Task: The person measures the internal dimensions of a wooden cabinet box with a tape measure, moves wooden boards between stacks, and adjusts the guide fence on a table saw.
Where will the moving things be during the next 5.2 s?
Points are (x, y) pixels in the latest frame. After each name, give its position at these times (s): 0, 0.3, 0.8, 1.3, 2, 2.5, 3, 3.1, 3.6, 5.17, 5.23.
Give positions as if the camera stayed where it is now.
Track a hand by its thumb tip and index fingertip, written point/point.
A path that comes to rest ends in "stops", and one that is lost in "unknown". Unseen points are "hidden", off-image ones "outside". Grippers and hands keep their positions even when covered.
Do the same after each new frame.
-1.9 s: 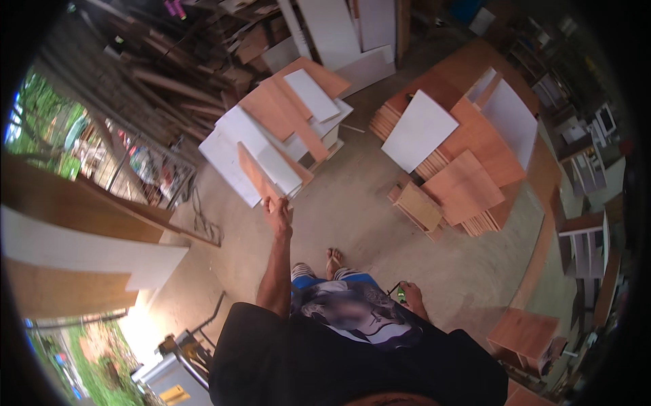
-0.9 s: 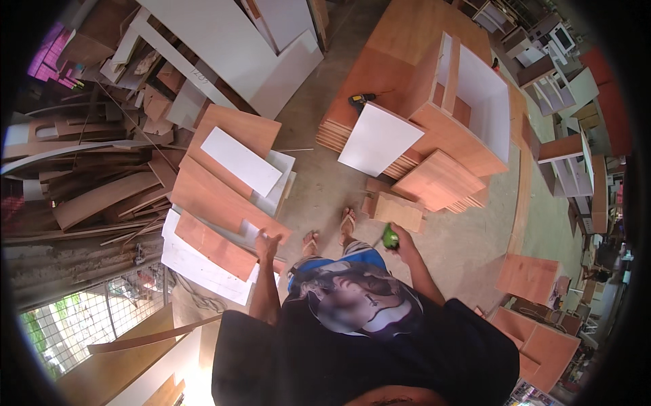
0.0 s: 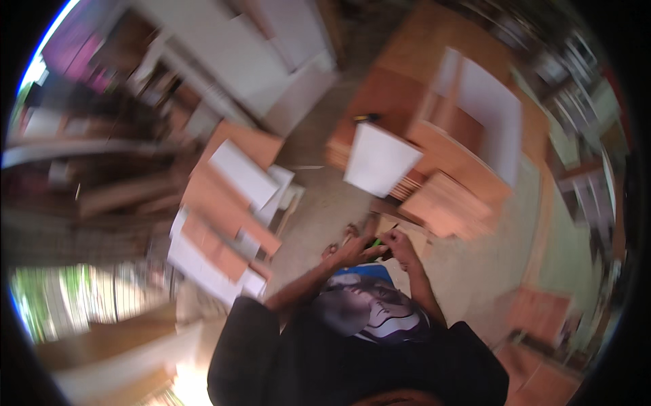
green tape measure with yellow blade: (374, 245) (399, 278) (460, 314) (479, 255) (499, 231) (498, 199) (496, 200) (493, 203) (495, 201) stops
left hand: (383, 249)/(377, 246) (412, 282)/(403, 279) (459, 319)/(460, 313) (454, 257)/(454, 248) (484, 235)/(480, 233) (499, 201)/(494, 199) (493, 203)/(488, 202) (492, 205)/(487, 204) (498, 203)/(495, 204) stops
right hand: (381, 235)/(381, 237) (407, 271)/(405, 275) (480, 326)/(473, 328) (557, 277)/(551, 278) (533, 128)/(528, 133) (505, 114)/(505, 119) (506, 115)/(507, 121) (502, 115)/(504, 122) (505, 123)/(506, 122) (503, 127)/(505, 129) (502, 127)/(504, 129)

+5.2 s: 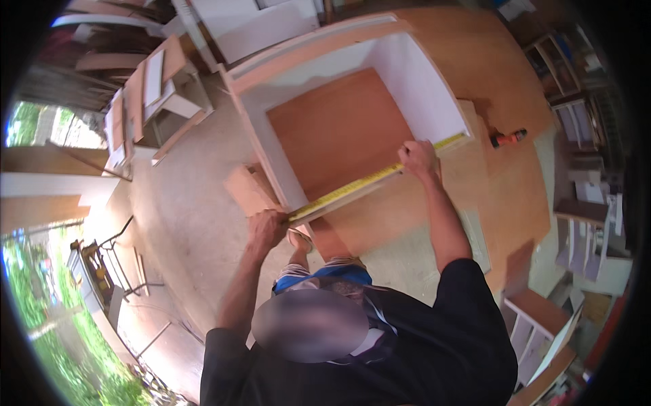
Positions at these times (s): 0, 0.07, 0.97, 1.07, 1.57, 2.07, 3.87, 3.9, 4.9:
green tape measure with yellow blade: (282, 219) (283, 219) (282, 219) (280, 219) (287, 217) (287, 216) (262, 240) (257, 247) (176, 334)
left hand: (285, 221)/(282, 223) (285, 221)/(282, 222) (285, 221)/(279, 221) (285, 221)/(279, 221) (285, 220)/(284, 219) (285, 221)/(283, 218) (259, 249)/(256, 250) (252, 254)/(252, 256) (177, 330)/(177, 329)
right hand: (404, 148)/(409, 155) (404, 148)/(408, 153) (403, 147)/(409, 154) (403, 146)/(408, 152) (407, 143)/(414, 147) (410, 142)/(419, 146) (391, 124)/(408, 129) (386, 129)/(402, 130) (131, 270)/(139, 273)

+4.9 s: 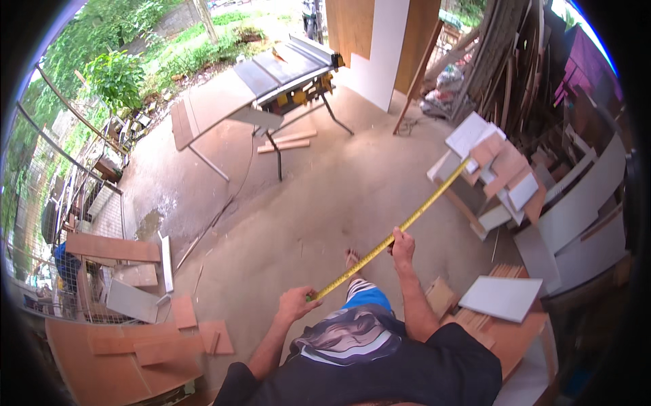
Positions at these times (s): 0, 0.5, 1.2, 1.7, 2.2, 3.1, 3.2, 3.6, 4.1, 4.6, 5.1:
green tape measure with yellow blade: (310, 297) (279, 196) (283, 97) (321, 62) (325, 64) (324, 63) (324, 63) (326, 65) (327, 67) (325, 62) (260, 87)
left hand: (320, 302)/(314, 294) (288, 202)/(283, 195) (290, 99)/(281, 90) (325, 60)/(317, 65) (329, 60)/(321, 65) (329, 59)/(321, 65) (330, 59)/(321, 65) (330, 60)/(322, 65) (332, 60)/(322, 67) (325, 54)/(320, 61) (253, 86)/(249, 93)
right hand: (395, 226)/(391, 238) (310, 137)/(313, 149) (294, 99)/(303, 111) (336, 71)/(336, 79) (338, 65)/(337, 69) (338, 75)/(334, 85) (338, 75)/(334, 86) (339, 74)/(337, 80) (319, 58)/(317, 51) (322, 59)/(319, 54) (325, 52)/(323, 54)

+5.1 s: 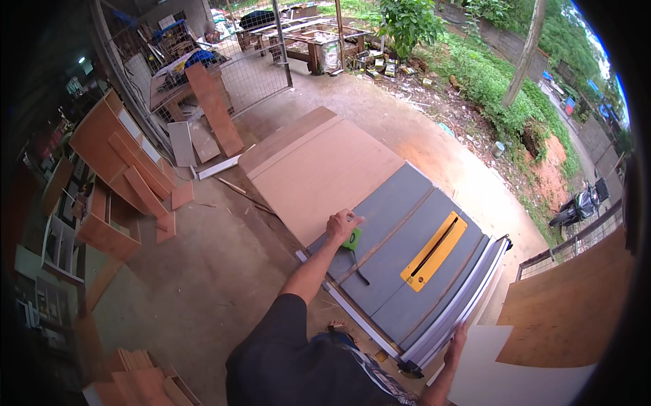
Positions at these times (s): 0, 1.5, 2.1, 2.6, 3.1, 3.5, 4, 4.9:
silver table saw guide fence: (463, 304) (472, 305) (484, 322) (488, 336) (490, 331) (490, 334) (489, 336) (498, 332)
left hand: (362, 222)/(351, 219) (440, 361)/(454, 326) (452, 380)/(473, 352) (463, 359)/(459, 346) (465, 358)/(458, 364) (465, 358)/(465, 364) (466, 346)/(458, 356) (387, 265)/(384, 248)
right hand: (461, 327)/(465, 318) (367, 350)/(367, 356) (372, 356)/(366, 350) outside (471, 361)/(474, 369) (472, 361)/(475, 369) (474, 363)/(475, 370) (472, 358)/(479, 359)

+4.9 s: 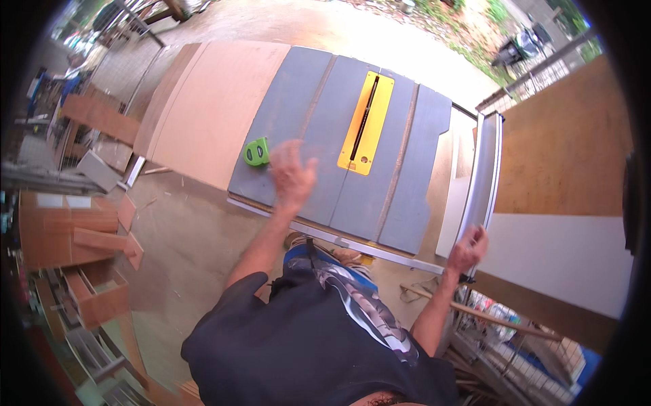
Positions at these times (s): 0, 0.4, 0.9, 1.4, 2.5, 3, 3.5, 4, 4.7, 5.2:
green tape measure with yellow blade: (256, 152) (270, 156) (302, 180) (291, 163) (291, 125) (289, 125) (302, 128) (309, 132) (324, 136) (332, 139)
silver table saw guide fence: (484, 188) (482, 199) (482, 199) (482, 199) (482, 199) (482, 199) (486, 197) (490, 199) (495, 203) (500, 204)
left hand: (318, 163)/(303, 147) (282, 160)/(265, 146) (309, 191)/(314, 170) (291, 176)/(298, 160) (293, 131)/(294, 126) (294, 131)/(294, 126) (307, 133)/(306, 129) (314, 136)/(311, 134) (328, 139)/(325, 139) (337, 146)/(335, 142)
right hand: (468, 226)/(476, 225) (301, 166)/(303, 166) (312, 177)/(313, 185) (412, 194)/(401, 194) (441, 243)/(439, 245) (360, 256)/(370, 262) (359, 257)/(362, 256) (376, 265)/(366, 260) (375, 264)/(366, 258) (389, 269)/(380, 269)

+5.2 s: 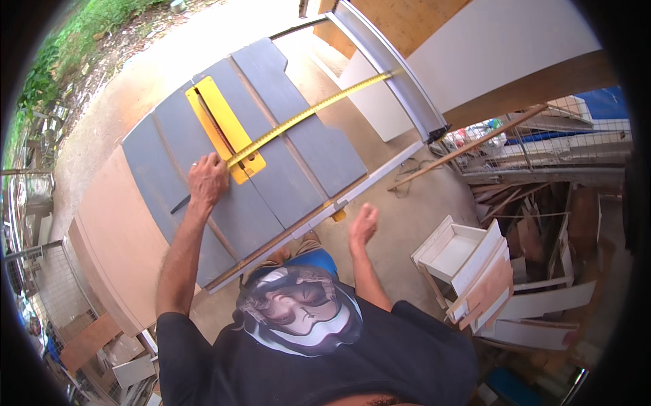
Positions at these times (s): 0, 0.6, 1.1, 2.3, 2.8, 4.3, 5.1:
green tape measure with yellow blade: (219, 168) (223, 168) (176, 198) (179, 201) (184, 195) stops
left hand: (228, 167)/(224, 166) (225, 170)/(221, 167) (175, 202)/(179, 188) (180, 203)/(183, 189) (184, 198)/(186, 183) stops
right hand: (365, 201)/(359, 207) (331, 96)/(334, 107) (333, 96)/(334, 108) (339, 215)/(344, 213) (338, 222)/(340, 220) (338, 213)/(345, 215) (338, 214)/(344, 214)

